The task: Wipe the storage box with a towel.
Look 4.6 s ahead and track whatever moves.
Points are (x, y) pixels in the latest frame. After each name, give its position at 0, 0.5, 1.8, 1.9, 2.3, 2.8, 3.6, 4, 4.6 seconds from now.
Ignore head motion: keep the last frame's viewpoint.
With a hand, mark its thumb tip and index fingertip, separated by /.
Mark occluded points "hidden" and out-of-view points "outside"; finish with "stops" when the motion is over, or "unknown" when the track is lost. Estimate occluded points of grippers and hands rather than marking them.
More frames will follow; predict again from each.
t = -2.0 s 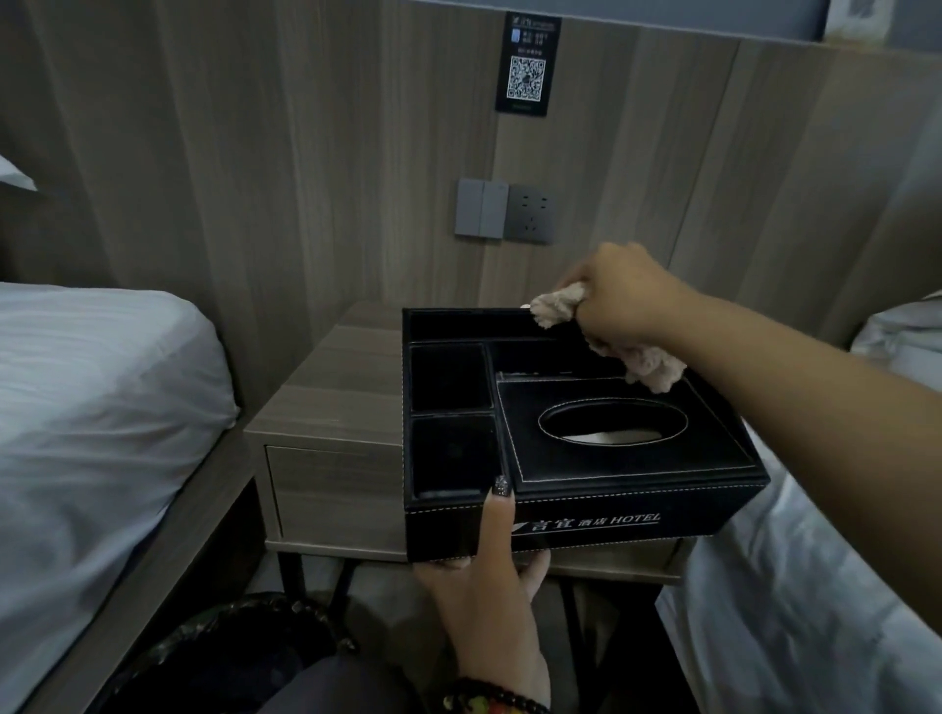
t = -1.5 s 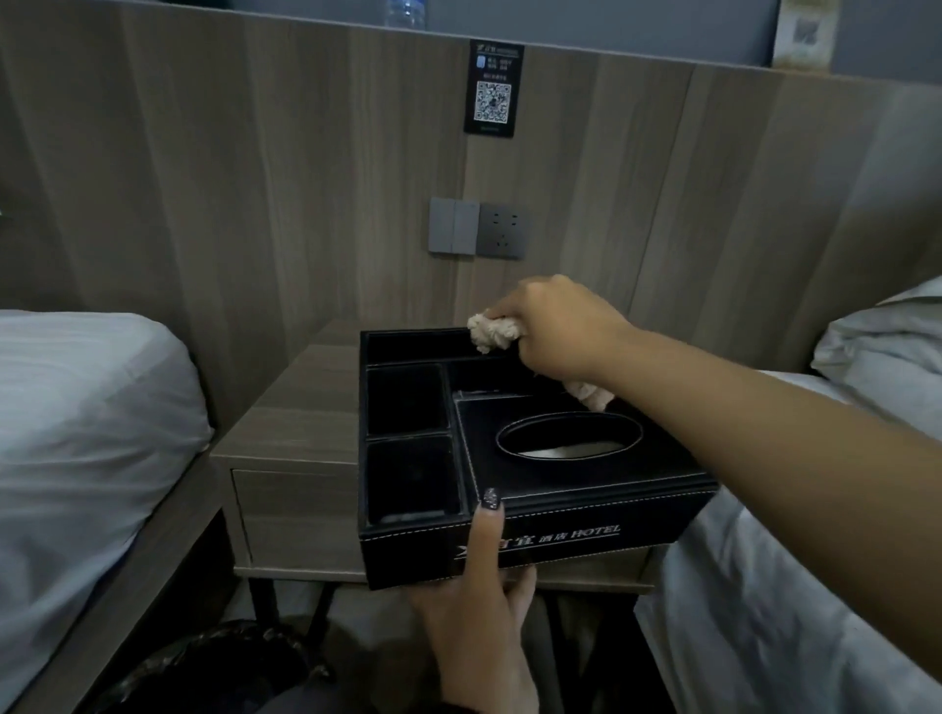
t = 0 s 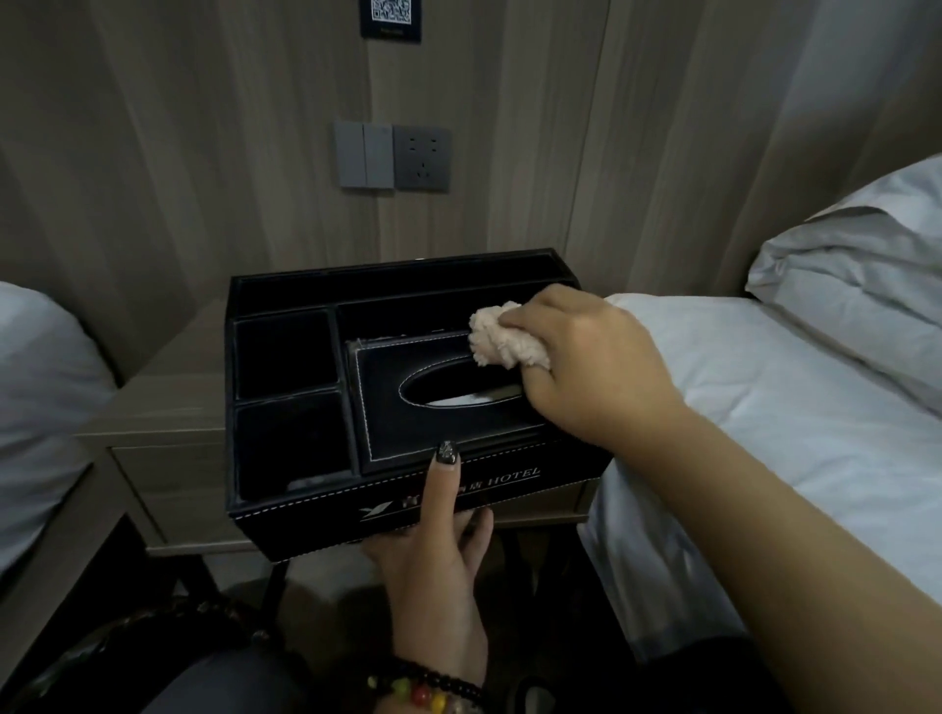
black leather storage box: (412, 400) (423, 398) (426, 387) (429, 390) (430, 391) (415, 384) (408, 305) (433, 296) (419, 293)
small beige towel: (512, 342) (433, 342) (486, 370) (485, 369) (481, 370) (401, 323) (365, 207) (302, 267) (367, 217)
left hand: (450, 452)/(402, 473) (357, 445)/(363, 452) (317, 464)/(348, 435) (238, 470)/(271, 437) (216, 416)/(245, 390) (216, 340)/(266, 385) (275, 417)/(244, 249) (279, 407)/(251, 240) (294, 395)/(261, 244)
right hand: (533, 360)/(502, 333) (436, 341)/(426, 330) (512, 386)/(483, 339) (509, 387)/(480, 341) (495, 391)/(474, 339) (423, 344)/(390, 294) (373, 222)/(337, 204) (241, 298)/(244, 229) (356, 234)/(363, 200)

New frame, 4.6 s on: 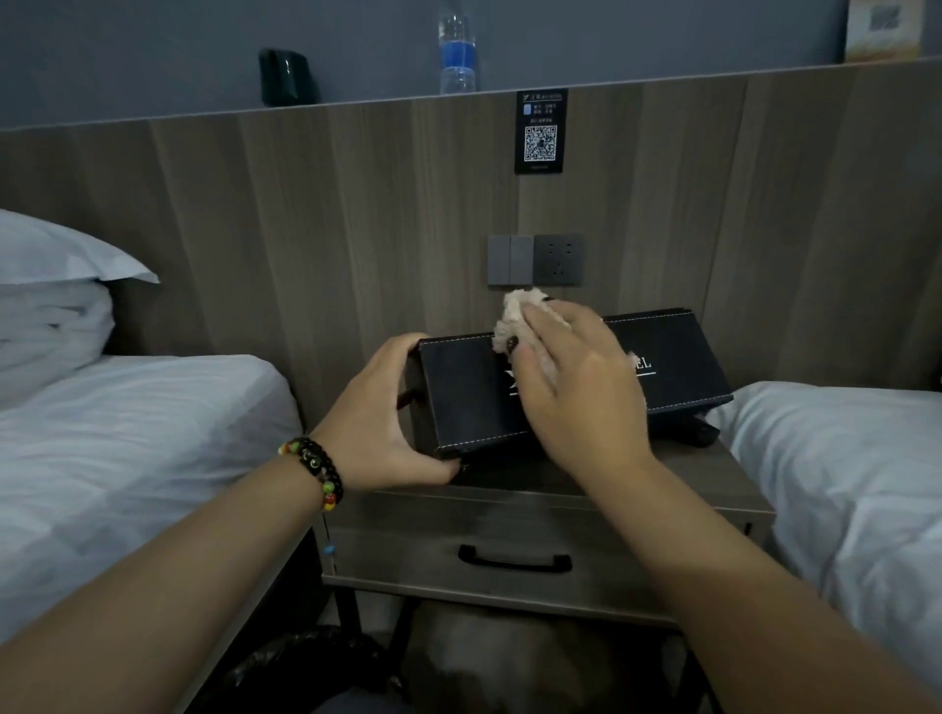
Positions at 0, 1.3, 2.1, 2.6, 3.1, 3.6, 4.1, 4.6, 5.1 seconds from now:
black leather storage box: (567, 386) (561, 389) (589, 388) (587, 398) (585, 398) (516, 433) (519, 439) (489, 434) (475, 432)
small beige towel: (530, 327) (613, 389) (617, 384) (653, 349) (692, 375) (665, 503) (678, 537) (591, 556) (578, 567)
left hand: (466, 461)/(452, 346) (450, 473)/(452, 307) (517, 466)/(516, 319) (505, 473)/(508, 334) (486, 473)/(493, 343) (507, 552)/(526, 406) (610, 521)/(597, 422) (551, 418)/(532, 432) (554, 426)/(530, 453)
right hand: (523, 341)/(525, 313) (599, 408)/(590, 368) (606, 392)/(597, 361) (646, 364)/(639, 333) (703, 365)/(701, 333) (702, 434)/(685, 408) (692, 454)/(676, 438) (611, 478)/(599, 453) (598, 509)/(593, 477)

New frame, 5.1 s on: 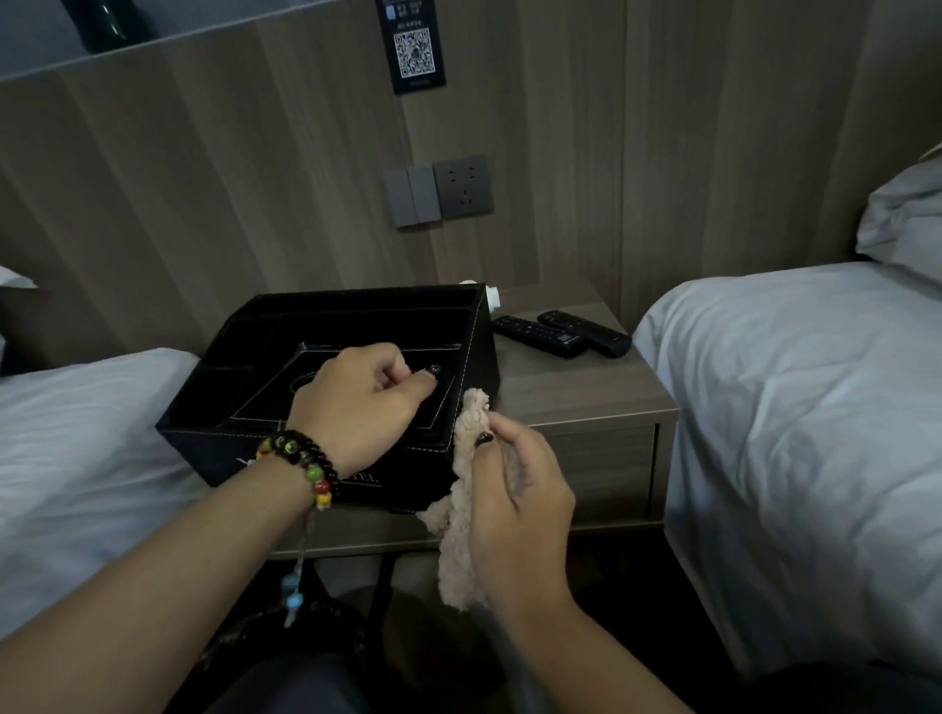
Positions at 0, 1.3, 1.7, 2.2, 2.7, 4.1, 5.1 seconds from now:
black leather storage box: (346, 386) (396, 375) stops
small beige towel: (459, 504) (478, 331) (492, 410) (449, 392) (426, 390) (425, 394) (431, 352)
left hand: (434, 364)/(411, 397) (401, 364)/(364, 375) (402, 366)/(362, 374) (404, 362)/(372, 379) (406, 362)/(374, 379) (404, 358)/(376, 378) (411, 357)/(393, 376)
right hand: (480, 441)/(465, 410) (488, 344)/(496, 309) (505, 381)/(517, 348) (444, 418)/(467, 367) (426, 428)/(442, 373) (425, 421)/(437, 372) (437, 379)/(445, 334)

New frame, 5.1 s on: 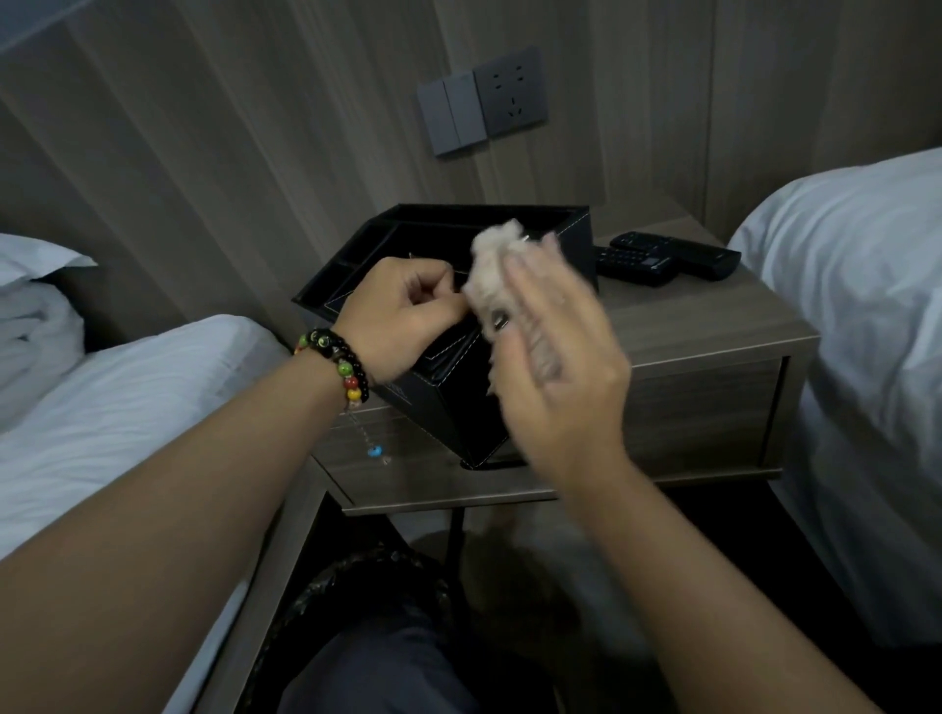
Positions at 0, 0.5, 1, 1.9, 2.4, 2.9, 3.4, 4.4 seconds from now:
black leather storage box: (456, 321) (462, 314) (435, 332) (415, 355) (411, 321) (421, 325) (431, 322) (420, 331)
small beige towel: (503, 287) (586, 328) (621, 407) (507, 441) (332, 382) (293, 397) (365, 329) (524, 328)
left hand: (478, 297)/(457, 321) (483, 295)/(452, 319) (529, 205)/(473, 218) (420, 282)/(421, 254) (388, 295)/(409, 257) (370, 299)/(398, 250) stops
right hand: (514, 319)/(519, 263) (613, 264)/(591, 235) (623, 326)/(584, 306) (524, 362)/(509, 324) (365, 413)/(350, 361) (310, 422)/(289, 382) (391, 376)/(376, 309) (550, 279)/(575, 233)

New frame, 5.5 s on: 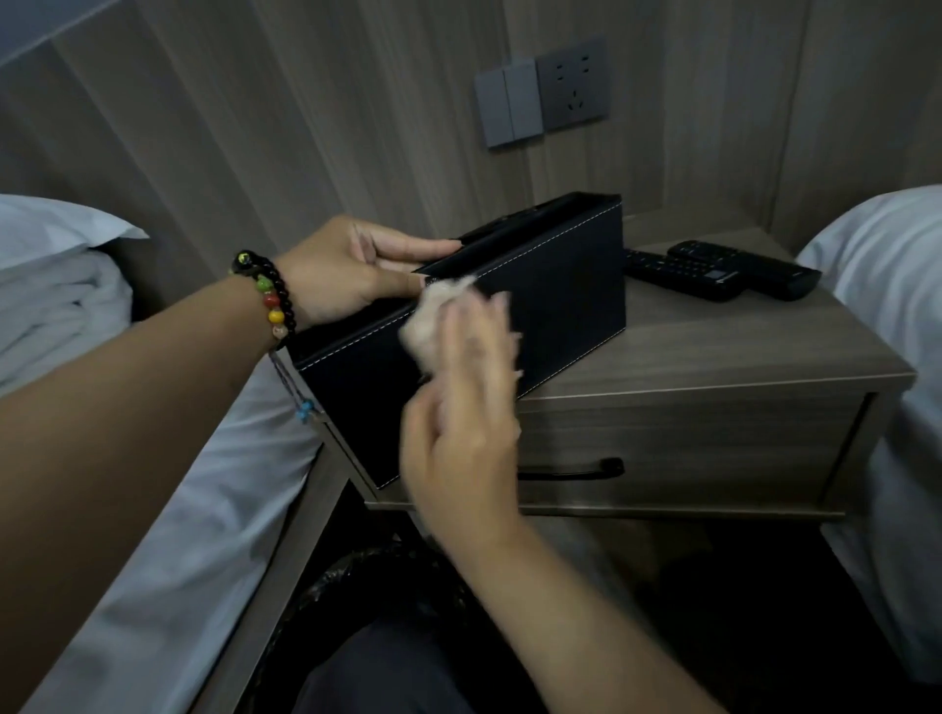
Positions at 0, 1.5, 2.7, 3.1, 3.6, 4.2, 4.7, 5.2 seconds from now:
black leather storage box: (468, 324) (464, 322) (453, 335) (434, 332) (428, 343) (454, 352) stops
small beige towel: (445, 327) (346, 435) (612, 302) (609, 385) (594, 415) (564, 368) (581, 384) (493, 461)
left hand: (423, 291)/(453, 245) (425, 290)/(454, 246) (412, 330)/(460, 271) (425, 258)/(450, 251) (475, 263)/(455, 283) (424, 274)/(402, 301) (408, 282)/(405, 304) (410, 271)/(410, 296)
right hand: (447, 377)/(459, 307) (371, 461)/(341, 409) (628, 222)/(639, 200) (606, 321)/(612, 262) (621, 356)/(637, 277) (589, 323)/(609, 276) (618, 330)/(612, 305) (493, 471)/(533, 399)

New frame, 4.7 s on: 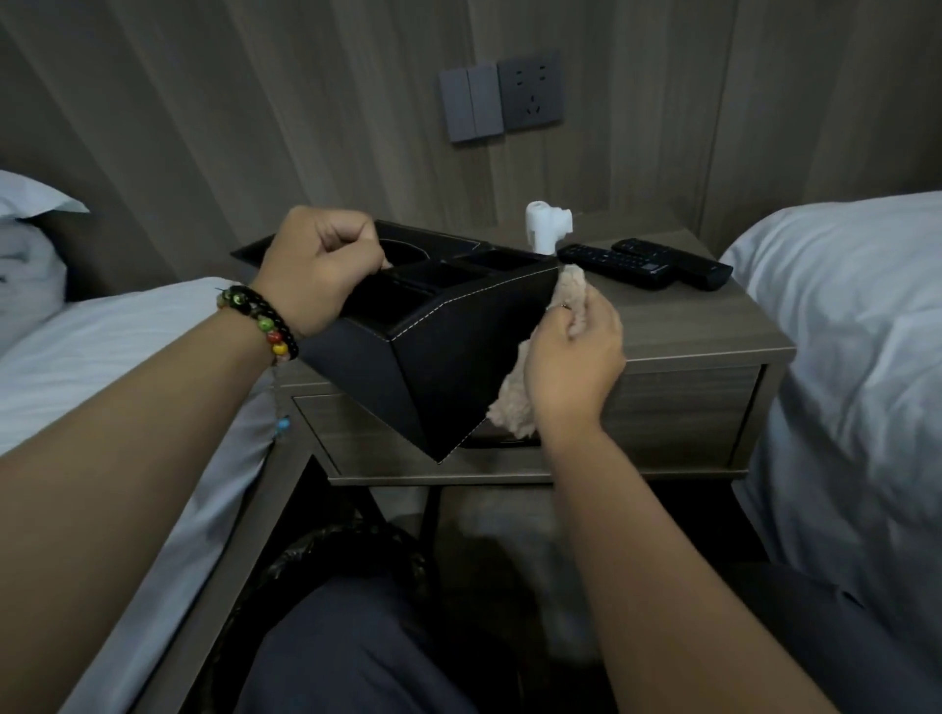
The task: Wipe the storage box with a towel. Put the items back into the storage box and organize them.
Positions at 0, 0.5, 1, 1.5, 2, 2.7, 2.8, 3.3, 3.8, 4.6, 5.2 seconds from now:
black leather storage box: (415, 327) (418, 324) (411, 319) (410, 324) (414, 324) (425, 317) (422, 320) (401, 318) (375, 311) (374, 304) (365, 278)
small beige towel: (536, 356) (459, 416) (435, 318) (475, 337) (488, 321) (555, 341) (559, 351) (552, 396) (660, 238) (606, 350) (606, 350)
left hand: (384, 256)/(378, 279) (386, 246)/(384, 271) (391, 242)/(384, 272) (389, 243)/(386, 270) (390, 241)/(378, 268) (388, 265)/(314, 256) (403, 275)/(311, 272) (279, 252)/(250, 210) (505, 311)/(506, 303) (429, 348)/(427, 276) (312, 324)/(327, 268)
right hand: (568, 308)/(563, 288) (459, 424)/(494, 364) (448, 355)/(463, 287) (482, 346)/(496, 289) (503, 321)/(516, 266) (571, 278)/(548, 280) (572, 288)/(547, 282) (574, 305)/(574, 284) (660, 243)/(694, 168) (506, 240)/(546, 141) (458, 252)/(431, 218)

